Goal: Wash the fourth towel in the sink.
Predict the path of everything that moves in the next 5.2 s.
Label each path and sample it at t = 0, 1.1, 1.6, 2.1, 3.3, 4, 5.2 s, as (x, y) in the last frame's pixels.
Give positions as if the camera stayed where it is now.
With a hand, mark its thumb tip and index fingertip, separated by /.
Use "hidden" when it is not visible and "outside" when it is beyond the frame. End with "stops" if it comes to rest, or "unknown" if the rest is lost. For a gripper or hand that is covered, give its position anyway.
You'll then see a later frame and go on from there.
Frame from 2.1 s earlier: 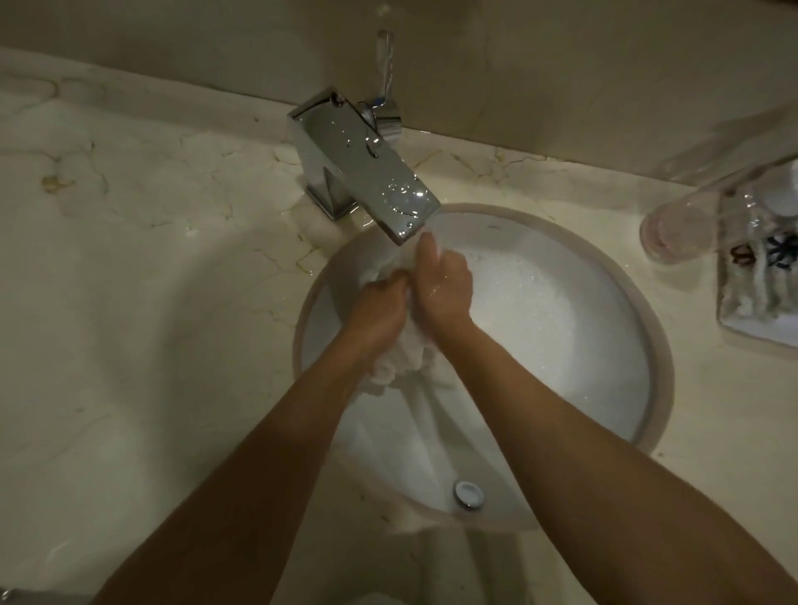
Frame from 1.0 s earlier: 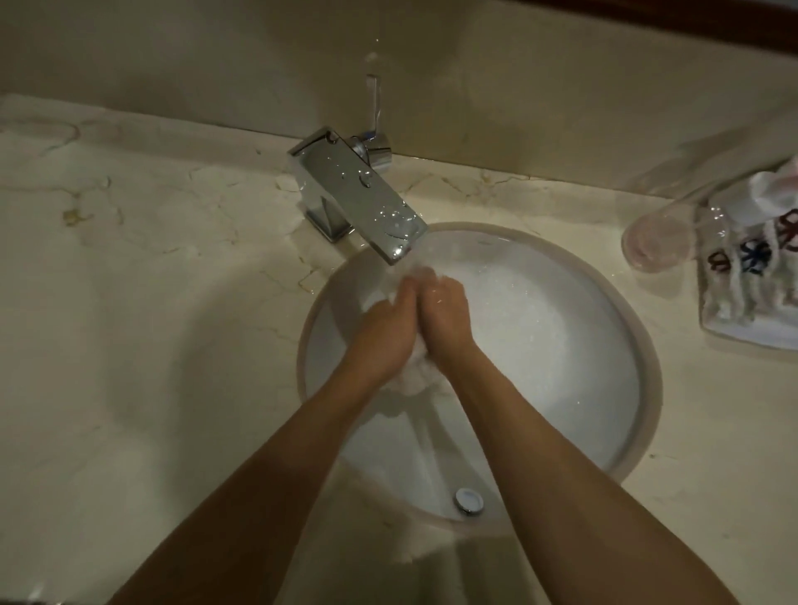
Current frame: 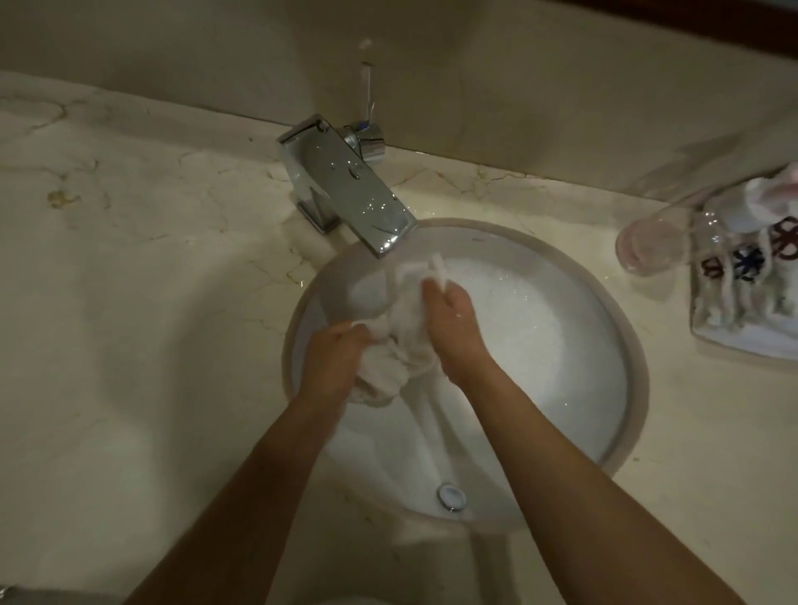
white towel with red flower emblem: (393, 346) (397, 342) (397, 327) (401, 322) (404, 344) (383, 363) (393, 333)
left hand: (389, 333)/(385, 342) (377, 269)/(391, 288) (392, 334)/(379, 314) (365, 278)/(365, 289) (388, 352)/(397, 343) (396, 334)/(401, 319) (406, 290)/(414, 291)
right hand: (430, 288)/(410, 301) (404, 250)/(398, 282) (407, 327)/(404, 329) (419, 268)/(410, 286) (422, 307)/(421, 291) (446, 327)/(430, 297) (422, 262)/(407, 252)

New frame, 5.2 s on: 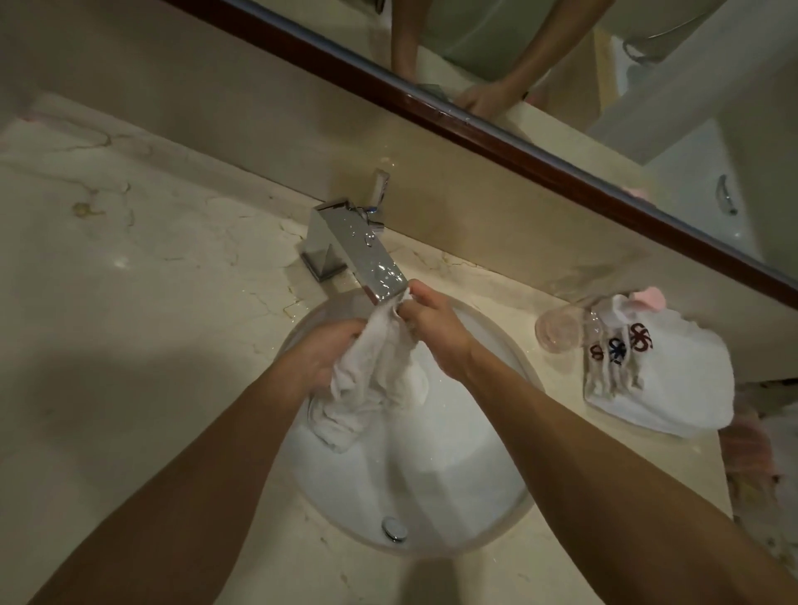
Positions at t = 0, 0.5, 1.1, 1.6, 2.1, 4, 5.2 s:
white towel with red flower emblem: (370, 368) (368, 378) (356, 368) (367, 365) (368, 369) (373, 393) (369, 413)
left hand: (386, 335)/(390, 337) (378, 338)/(375, 325) (332, 311)/(331, 305) (348, 340)/(355, 332) (360, 304)/(374, 300) (358, 377)/(365, 389) (369, 367)/(363, 392)
right hand: (402, 314)/(393, 305) (394, 310)/(390, 308) (380, 339)/(398, 344) (417, 323)/(406, 323) (385, 327)/(380, 325) (379, 380)/(360, 391) (381, 370)/(355, 393)

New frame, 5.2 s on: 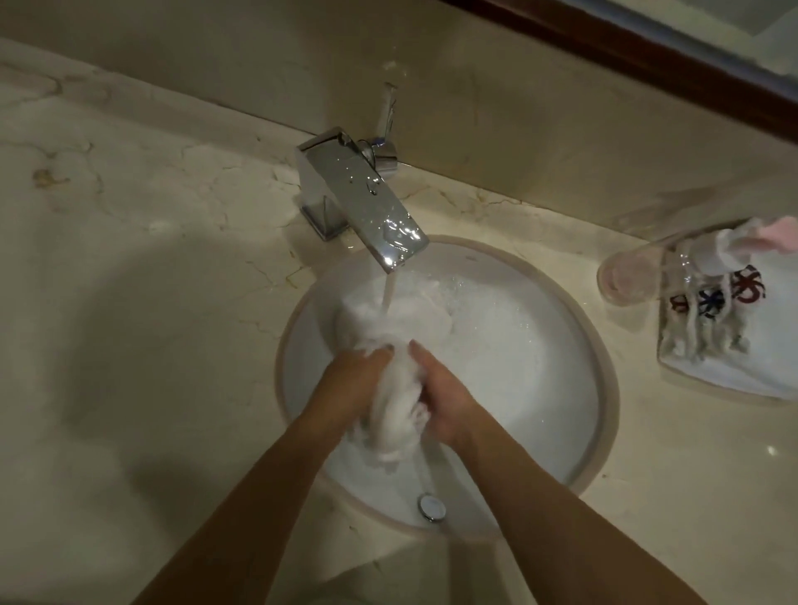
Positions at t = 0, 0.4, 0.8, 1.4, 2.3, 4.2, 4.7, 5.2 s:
white towel with red flower emblem: (397, 387) (369, 377) (389, 365) (386, 364) (392, 365) hidden (377, 313) (372, 296)
left hand: (392, 339)/(389, 364) (355, 320)/(369, 330) (386, 325)/(389, 329) (380, 326)/(383, 327) (394, 305)/(386, 309) unknown
right hand: (407, 338)/(381, 363) (388, 304)/(370, 347) (434, 324)/(454, 313) (425, 320)/(442, 311) (404, 315)/(391, 335) unknown

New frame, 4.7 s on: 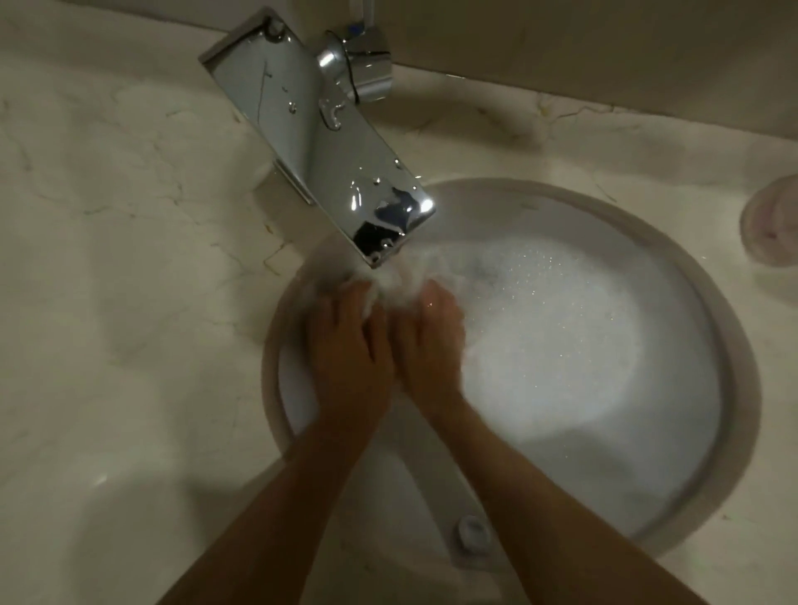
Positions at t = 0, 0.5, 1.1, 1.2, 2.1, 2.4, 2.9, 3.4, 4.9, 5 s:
white towel with red flower emblem: (397, 293) (392, 267) (385, 389) (391, 416) (401, 376) (392, 373) (445, 365) (394, 346) (474, 306) (492, 305)
left hand: (373, 299)/(368, 284) (410, 287)/(361, 255) (412, 335)/(421, 356) (417, 358)/(409, 371) (363, 314)/(401, 277) (364, 396)/(385, 382) (432, 231)/(477, 243) (450, 371)/(421, 357) (433, 308)/(426, 285) (436, 300)/(434, 273)
right hand: (404, 306)/(413, 288) (411, 262)/(418, 261) (408, 355)/(374, 383) (420, 341)/(387, 364) (436, 309)/(371, 328) (354, 288)/(354, 308) (415, 357)/(411, 332) (414, 378)/(424, 231) (524, 354)/(501, 299) (551, 353)/(538, 307)

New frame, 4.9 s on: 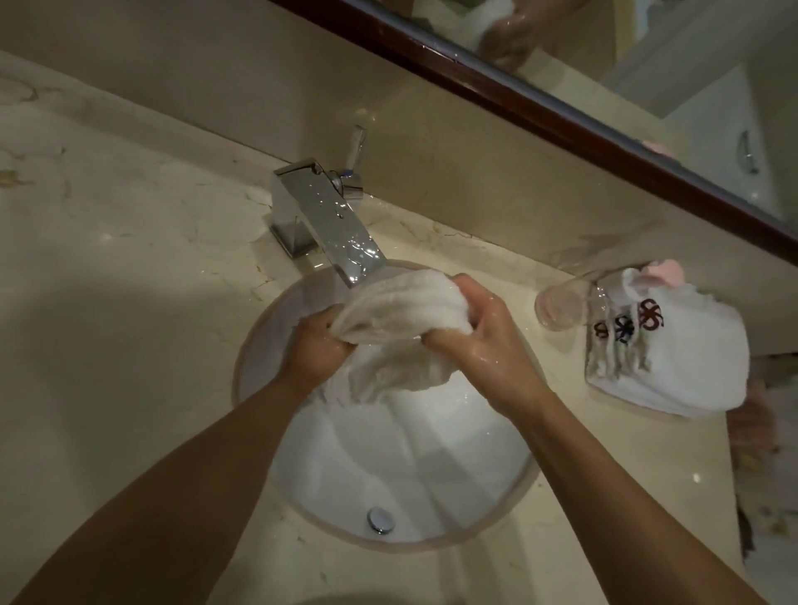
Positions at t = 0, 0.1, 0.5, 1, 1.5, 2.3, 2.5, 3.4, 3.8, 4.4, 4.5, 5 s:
white towel with red flower emblem: (397, 327) (407, 325) (420, 333) (371, 319) (312, 327) (323, 338) (312, 341) (339, 320) (349, 312) (351, 316) (356, 317) (373, 351)
left hand: (365, 338)/(361, 324) (368, 332)/(366, 316) (355, 345)/(342, 350) (355, 348)/(368, 308) (307, 354)/(290, 310) (330, 341)/(316, 306) (332, 342)/(316, 295) unknown
right hand: (425, 336)/(416, 305) (438, 335)/(432, 303) (446, 341)/(449, 310) (377, 333)/(383, 278) (335, 315)/(343, 296) (332, 356)/(347, 340) (323, 337)/(328, 336) unknown

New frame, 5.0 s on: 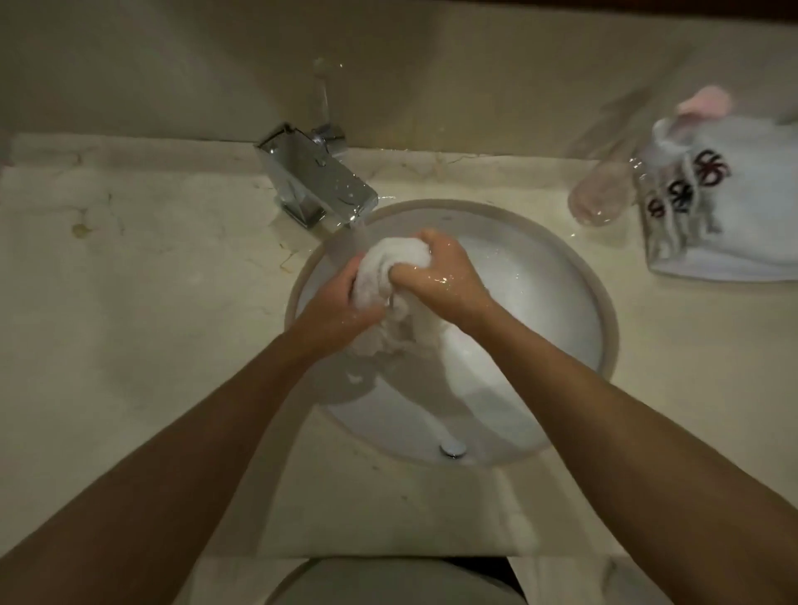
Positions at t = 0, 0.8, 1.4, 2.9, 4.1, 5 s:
white towel with red flower emblem: (393, 287) (449, 273) (466, 260) (340, 289) (370, 281) (360, 288)
left hand: (389, 301)/(389, 268) (413, 257)/(394, 242) (406, 289)/(387, 276) (342, 286)/(339, 294) (374, 258)/(366, 243) (358, 280)/(347, 281)
right hand: (390, 272)/(396, 260) (456, 251)/(485, 249) (492, 226)/(501, 218) (348, 253)/(346, 254) (369, 250)/(364, 242) (362, 286)/(367, 295)

